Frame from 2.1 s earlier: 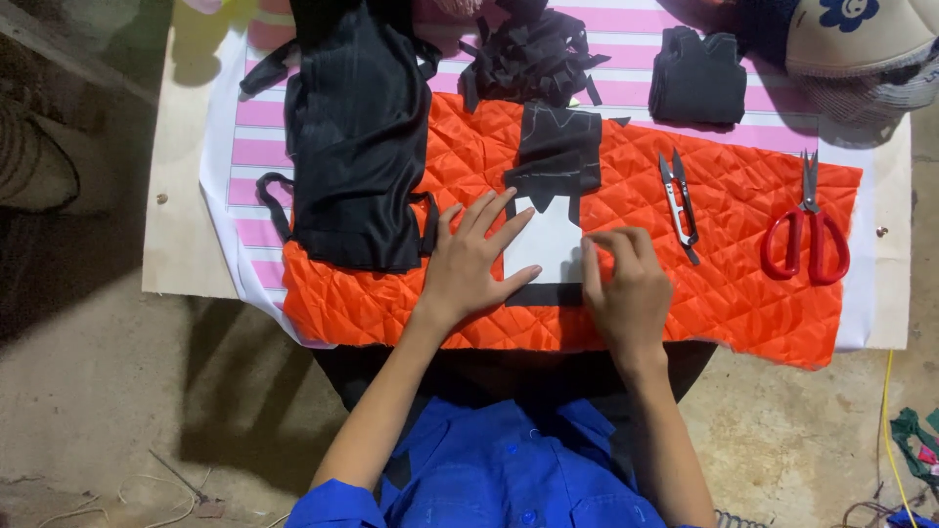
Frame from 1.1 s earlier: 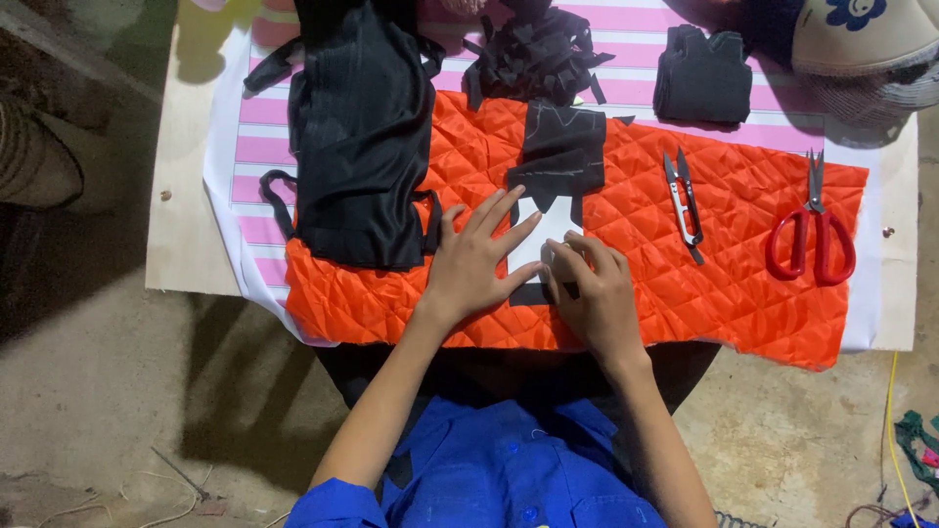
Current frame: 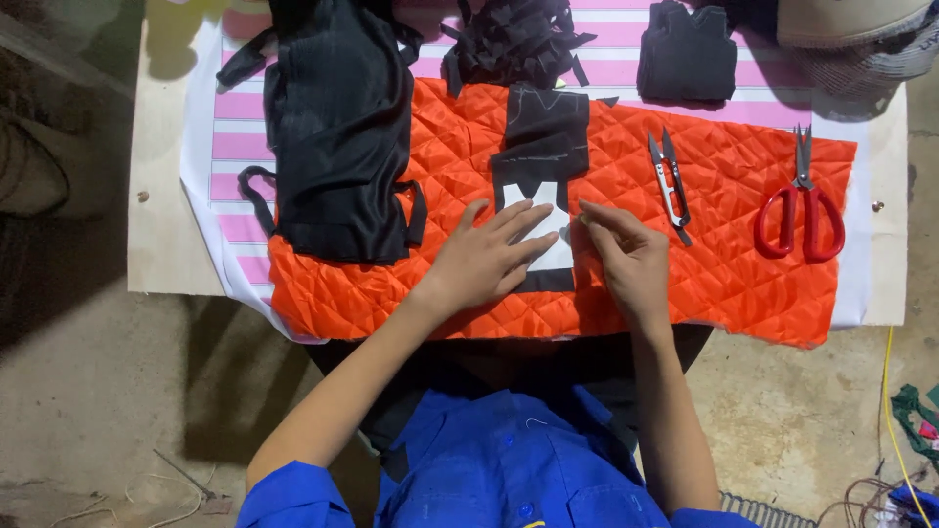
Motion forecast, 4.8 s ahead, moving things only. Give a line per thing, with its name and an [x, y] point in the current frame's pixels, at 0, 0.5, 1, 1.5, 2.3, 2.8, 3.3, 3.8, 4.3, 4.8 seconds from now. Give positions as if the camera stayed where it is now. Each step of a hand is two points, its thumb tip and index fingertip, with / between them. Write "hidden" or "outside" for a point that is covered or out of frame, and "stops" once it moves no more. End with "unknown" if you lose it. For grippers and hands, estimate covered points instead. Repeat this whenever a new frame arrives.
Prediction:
yellow tailor's chalk: hidden hidden hidden hidden [558, 170] [534, 183] [551, 183] [554, 183] hidden hidden
left hand: [522, 265]/[554, 240] [524, 267]/[555, 239] [524, 267]/[558, 232] [525, 267]/[559, 229] [525, 267]/[561, 227] [528, 268]/[555, 233] [529, 268]/[557, 232] [525, 270]/[559, 228] [531, 268]/[529, 255] [530, 270]/[528, 257]
right hand: [588, 227]/[585, 202] [570, 216]/[574, 199] [568, 214]/[565, 205] [565, 205]/[562, 196] [566, 176]/[562, 159] [545, 184]/[536, 169] [563, 186]/[557, 177] [566, 187]/[556, 177] [536, 194]/[526, 190] [543, 193]/[531, 186]

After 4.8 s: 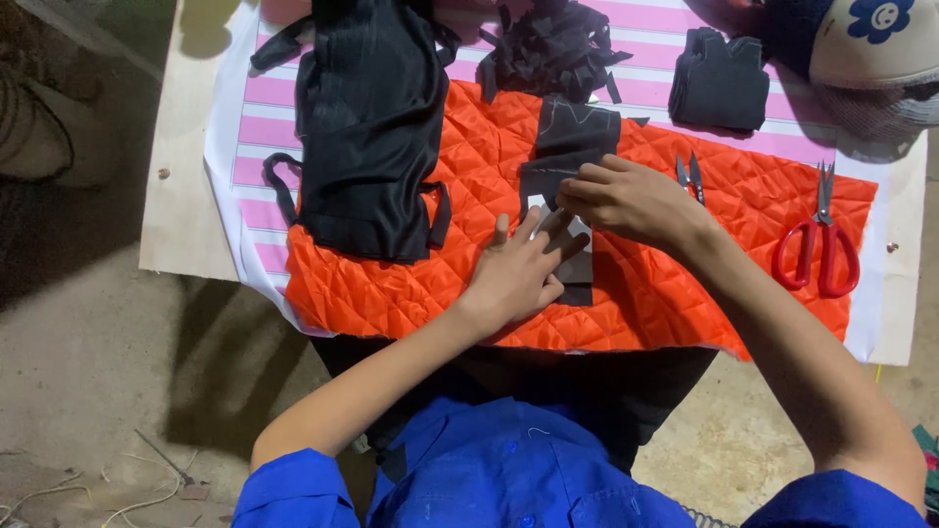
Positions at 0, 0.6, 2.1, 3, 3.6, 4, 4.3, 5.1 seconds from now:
yellow tailor's chalk: hidden [553, 196] hidden hidden [526, 196] [549, 186] hidden hidden
left hand: [556, 277]/[552, 264] [551, 277]/[552, 259] [558, 277]/[552, 267] [555, 277]/[548, 256] [558, 275]/[579, 229] [562, 279]/[570, 262] [564, 288]/[584, 248] [552, 271]/[581, 244]
right hand: [575, 203]/[562, 195] [562, 204]/[559, 191] [573, 194]/[568, 192] [551, 190]/[551, 183] [536, 195]/[537, 191] [561, 185]/[555, 179] [521, 214]/[527, 218] [520, 217]/[537, 222]

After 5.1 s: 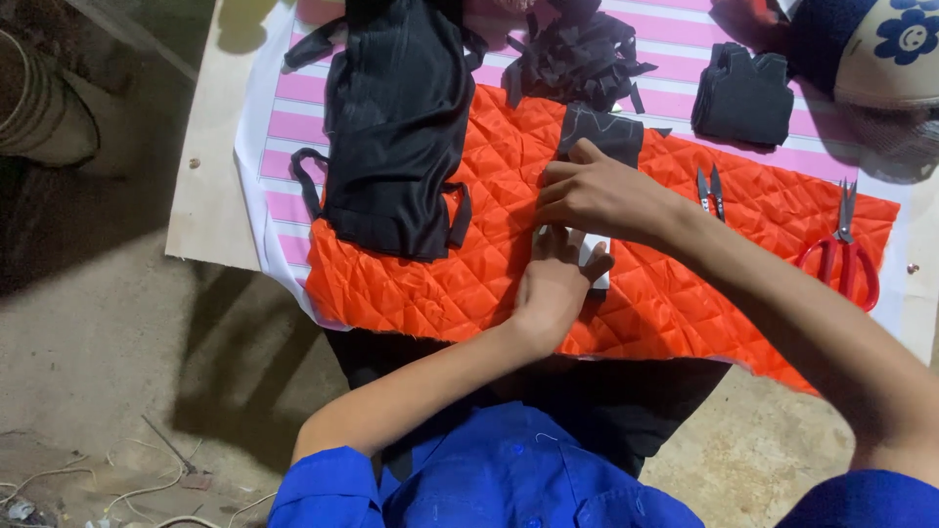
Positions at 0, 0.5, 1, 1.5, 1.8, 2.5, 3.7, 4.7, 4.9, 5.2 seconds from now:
white paper pattern template: [578, 249] [578, 249] [578, 249] [578, 249] [578, 249] [578, 249] [675, 216] [561, 188] [484, 147] [497, 148]
yellow tailor's chalk: hidden hidden hidden hidden hidden hidden hidden [579, 193] [493, 157] [511, 160]
left hand: [570, 274]/[600, 249] [577, 280]/[593, 256] [569, 257]/[592, 235] [580, 258]/[585, 231] [582, 260]/[586, 231] [584, 265]/[588, 232] [595, 249]/[591, 201] [582, 193]/[581, 184] [498, 168]/[495, 157] [589, 224]/[574, 201]
right hand: [544, 217]/[561, 223] [568, 195]/[564, 202] [614, 240]/[607, 225] [554, 278]/[547, 277] [564, 281]/[557, 280] [636, 287]/[627, 283] [715, 238]/[717, 235] [585, 207]/[598, 190] [520, 189]/[530, 178] [679, 196]/[699, 177]

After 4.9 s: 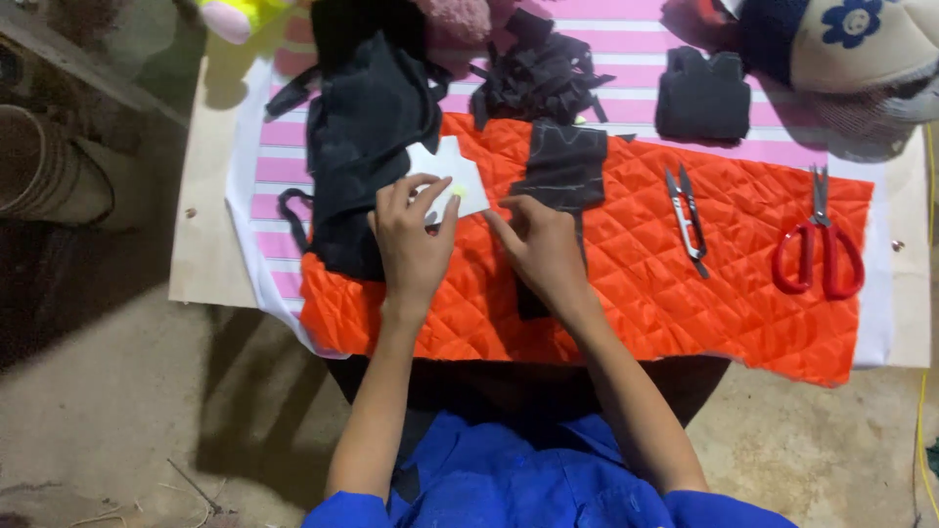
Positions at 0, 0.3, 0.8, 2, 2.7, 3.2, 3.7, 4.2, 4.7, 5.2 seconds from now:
chalk-marked black fabric strip: [560, 201] [560, 201] [572, 213] [596, 149] [588, 140] [587, 131] [587, 152] [587, 155] [584, 143] [580, 133]
black and white thread snips: [687, 216] [687, 216] [681, 185] [656, 115] [641, 115] [633, 119] [642, 127] [638, 123] [639, 112] [620, 122]
left hand: [462, 200]/[459, 189] [558, 245]/[544, 224] [568, 224]/[562, 190] [605, 142]/[609, 116] [601, 134]/[590, 103] [598, 123]/[575, 84] [603, 142]/[602, 112] [611, 150]/[606, 116] [602, 139]/[595, 103] [593, 125]/[578, 87]
right hand: [486, 217]/[499, 206] [645, 210]/[661, 191] [689, 199]/[675, 202] [618, 131]/[631, 139] [627, 123]/[630, 133] [616, 132]/[613, 132] [616, 141]/[621, 151] [612, 139]/[620, 154] [617, 127]/[621, 141] [622, 119]/[631, 163]

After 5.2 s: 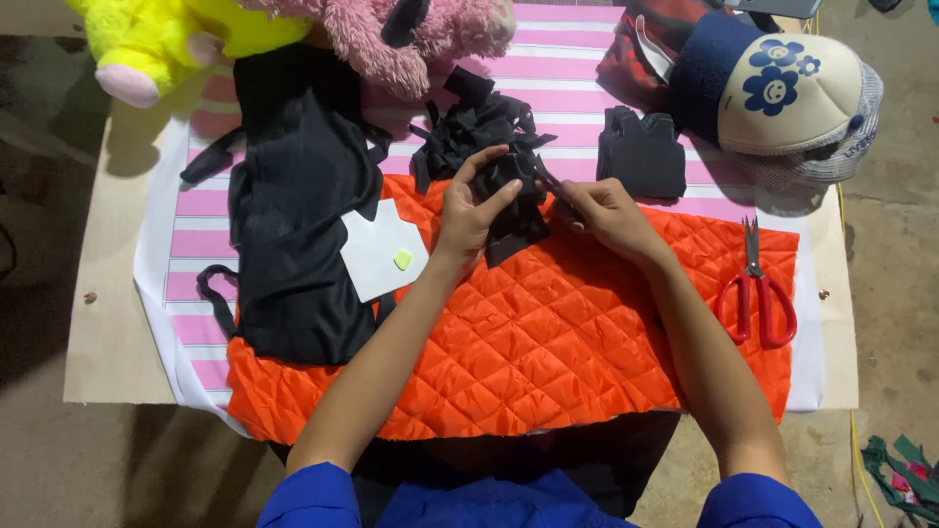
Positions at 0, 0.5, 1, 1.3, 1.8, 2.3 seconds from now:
right hand: [557, 181]/[568, 226] [556, 202]/[538, 216] [555, 200]/[536, 211] [554, 199]/[540, 217] [556, 197]/[539, 212] [555, 197]/[555, 232]

